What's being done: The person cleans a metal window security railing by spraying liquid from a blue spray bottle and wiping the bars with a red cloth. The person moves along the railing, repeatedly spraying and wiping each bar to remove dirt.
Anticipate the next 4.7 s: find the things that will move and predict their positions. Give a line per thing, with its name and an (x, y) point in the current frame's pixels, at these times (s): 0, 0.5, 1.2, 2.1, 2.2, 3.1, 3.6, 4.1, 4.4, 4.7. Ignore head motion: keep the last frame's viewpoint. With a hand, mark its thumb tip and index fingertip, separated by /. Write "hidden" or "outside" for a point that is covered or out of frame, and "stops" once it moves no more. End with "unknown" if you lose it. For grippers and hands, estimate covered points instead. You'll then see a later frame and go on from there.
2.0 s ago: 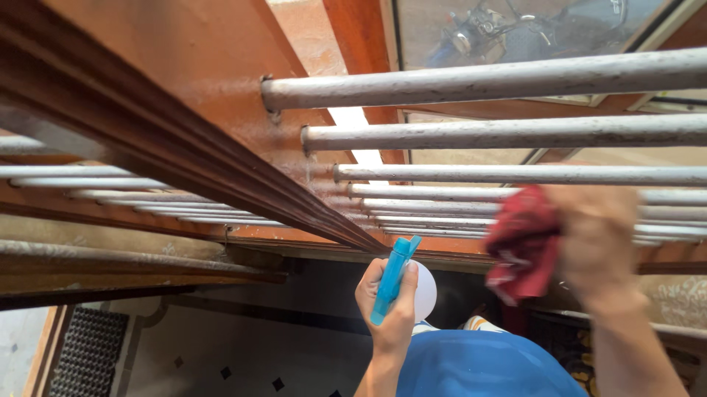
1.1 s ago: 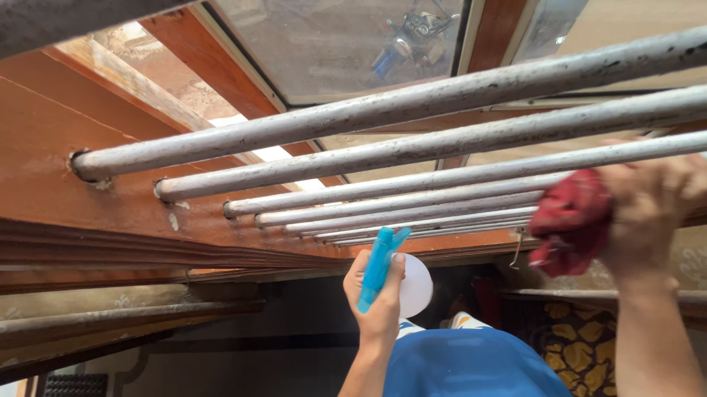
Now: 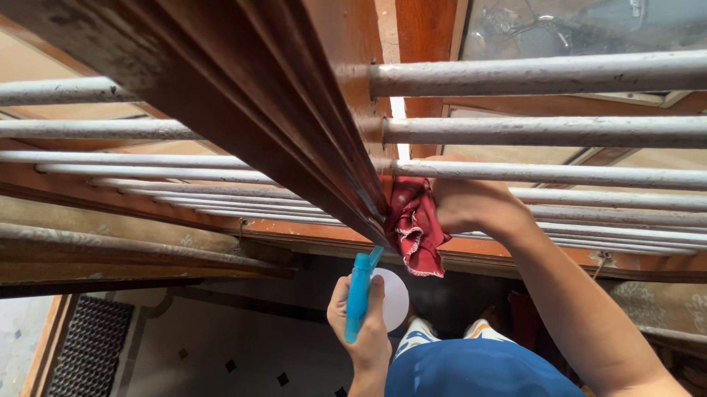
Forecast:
white spray bottle with blue nozzle: (369, 296) (393, 286) (480, 277) (387, 277) (368, 281) (413, 278) (400, 279) (357, 278) (351, 282) (360, 277)
red cloth: (416, 224) (420, 227) (698, 256) (424, 229) (392, 224) (515, 245) (668, 256) (391, 220) (376, 219) (380, 215)
left hand: (378, 278)/(374, 296) (409, 267)/(405, 273) (487, 259)/(482, 276) (399, 259)/(396, 273) (379, 263)/(377, 273) (428, 266)/(418, 278) (411, 266)/(407, 280) (370, 261)/(365, 273) (367, 264)/(363, 273) (375, 262)/(370, 267)
right hand: (426, 222)/(440, 205) (428, 218)/(437, 198) (690, 208)/(700, 190) (437, 211)/(441, 186) (408, 205)/(409, 185) (534, 216)/(536, 192) (697, 222)/(682, 206) (425, 193)/(418, 171) (395, 198)/(398, 183) (401, 191)/(408, 179)

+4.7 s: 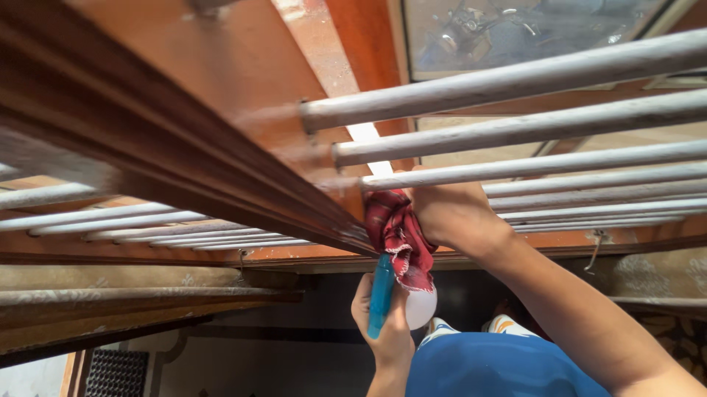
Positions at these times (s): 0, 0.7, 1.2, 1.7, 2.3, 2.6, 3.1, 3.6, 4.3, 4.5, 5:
white spray bottle with blue nozzle: (391, 298) (474, 279) (521, 262) (507, 251) (492, 250) (490, 250) (481, 252) (419, 273) (390, 319) (400, 324) (431, 309)
red cloth: (400, 235) (549, 230) (677, 220) (561, 236) (561, 222) (581, 227) (547, 235) (454, 242) (461, 273) (486, 276) (472, 292)
left hand: (403, 281)/(399, 287) (483, 262)/(478, 274) (533, 247)/(526, 262) (524, 235)/(514, 253) (508, 237)/(499, 249) (506, 236)/(498, 248) (497, 238)/(488, 253) (431, 264)/(430, 268) (398, 305)/(393, 314) (404, 313)/(402, 324) (437, 302)/(435, 306)
right hand: (415, 209)/(420, 196) (552, 190)/(563, 183) (680, 172)/(688, 170) (579, 201)/(572, 184) (574, 189)/(583, 169) (597, 188)/(594, 163) (549, 211)/(558, 176) (463, 212)/(459, 192) (459, 272)/(461, 255) (477, 275)/(489, 259) (471, 293)/(482, 279)

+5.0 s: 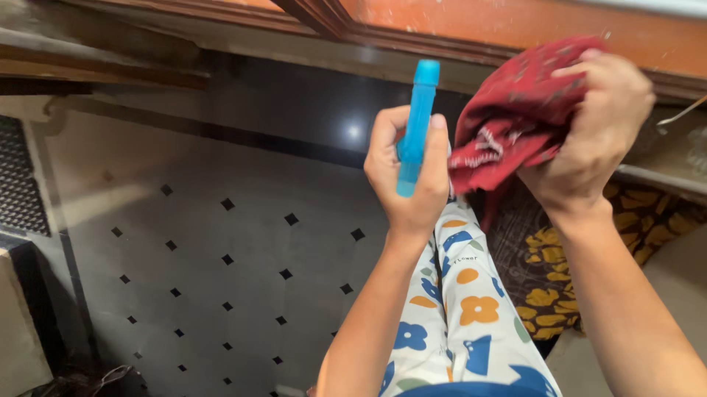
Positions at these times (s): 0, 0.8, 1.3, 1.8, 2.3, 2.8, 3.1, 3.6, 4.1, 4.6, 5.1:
white spray bottle with blue nozzle: (418, 135) (481, 110) (467, 93) (479, 79) (488, 76) (515, 80) (529, 82) (532, 81) (512, 95) (446, 132) (422, 159)
red cloth: (521, 112) (633, 48) (630, 43) (621, 48) (586, 55) (583, 52) (568, 53) (571, 36) (554, 40) (539, 47) (521, 49)
left hand: (436, 122)/(427, 129) (510, 92)/(494, 105) (493, 78)/(478, 96) (505, 56)/(490, 71) (513, 56)/(496, 46) (543, 59)/(529, 50) (561, 63)/(549, 52) (567, 65)/(553, 52) (547, 80)/(530, 92) (470, 108)/(460, 123) (441, 136)/(432, 151)
right hand: (517, 116)/(568, 84) (630, 50)/(672, 8) (629, 58)/outside (635, 62)/(663, 7) (581, 62)/outside (599, 45)/(637, 3) (584, 47)/(615, 3) (551, 58)/outside (539, 59)/outside (553, 55)/outside (524, 58)/outside

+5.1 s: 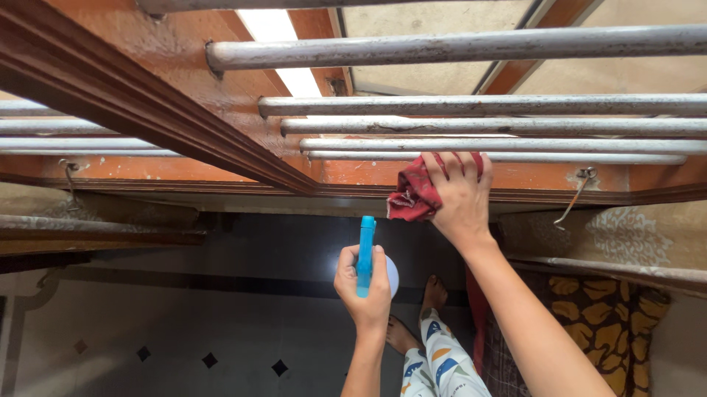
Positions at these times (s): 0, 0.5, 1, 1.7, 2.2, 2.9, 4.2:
white spray bottle with blue nozzle: (369, 262) (383, 245) (379, 244) (260, 292) (168, 232) (179, 241) (177, 217)
red cloth: (420, 187) (420, 193) (531, 243) (451, 88) (259, 81) (392, 59) (279, 152)
left hand: (378, 245)/(375, 256) (393, 232)/(390, 241) (396, 223)/(389, 236) (265, 258)/(253, 269) (184, 216)/(139, 186) (207, 222)/(147, 125) (205, 192)/(159, 110)
right hand: (425, 192)/(432, 155) (419, 197)/(425, 158) (496, 228)/(554, 185) (423, 107)/(455, 31) (268, 123)/(213, 45) (358, 104)/outside (239, 179)/(268, 103)

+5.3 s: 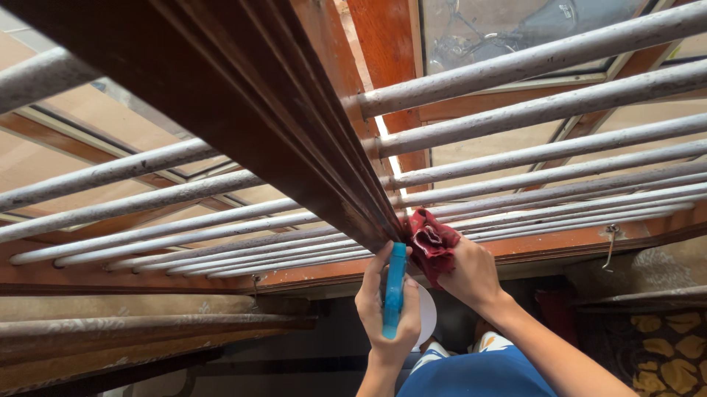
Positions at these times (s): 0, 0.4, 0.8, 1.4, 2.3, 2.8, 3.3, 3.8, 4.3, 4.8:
white spray bottle with blue nozzle: (400, 296) (403, 298) (398, 298) (420, 295) (444, 289) (449, 285) (447, 288) (443, 287) stops
red cloth: (432, 243) (439, 259) (432, 255) (466, 239) (496, 223) (510, 220) (594, 198) (634, 179) (614, 193) (553, 208)
left hand: (406, 281)/(389, 241) (409, 285)/(391, 245) (403, 284)/(384, 245) (426, 285)/(411, 245) (453, 276)/(442, 240) (461, 275)/(451, 237) (458, 277)/(446, 241) (455, 275)/(444, 241) (457, 274)/(447, 237) (452, 274)/(439, 239)
right hand: (412, 257)/(422, 218) (414, 258)/(424, 229) (419, 264)/(423, 230) (483, 231)/(475, 215) (525, 221)/(512, 201) (540, 212)/(533, 205) (602, 204)/(619, 196) (627, 189)/(634, 169) (595, 209)/(627, 176) (569, 232)/(573, 201)

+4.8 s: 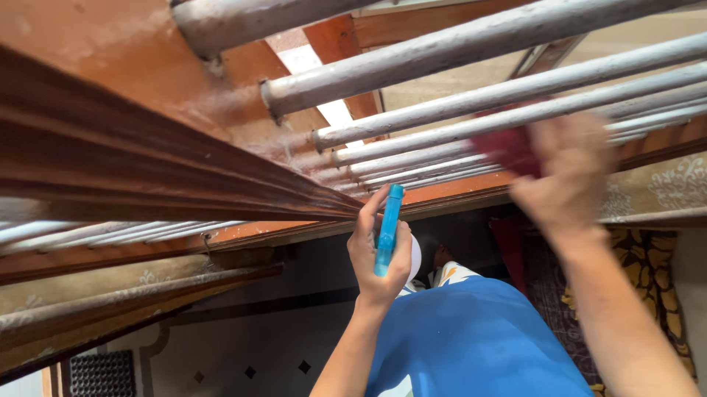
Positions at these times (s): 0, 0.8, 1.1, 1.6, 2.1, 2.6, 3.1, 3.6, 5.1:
white spray bottle with blue nozzle: (391, 237) (392, 230) (408, 219) (442, 211) (440, 211) (442, 212) (445, 210) (445, 213) (436, 207)
red cloth: (508, 141) (536, 125) (481, 145) (469, 158) (470, 155) (483, 149) (531, 129) (601, 119) (518, 138)
left hand: (402, 224)/(386, 188) (402, 216)/(387, 182) (415, 205)/(398, 174) (446, 198)/(441, 163) (447, 201)/(448, 166) (447, 203)/(449, 166) (448, 202)/(451, 167) (449, 205)/(453, 171) (440, 206)/(438, 171)
right hand: (524, 167)/(529, 132) (540, 146)/(553, 108) (513, 178)/(499, 133) (506, 186)/(494, 145) (505, 186)/(499, 140) (517, 182)/(515, 136) (553, 167)/(556, 131) (604, 148)/(610, 114) (530, 170)/(528, 129)

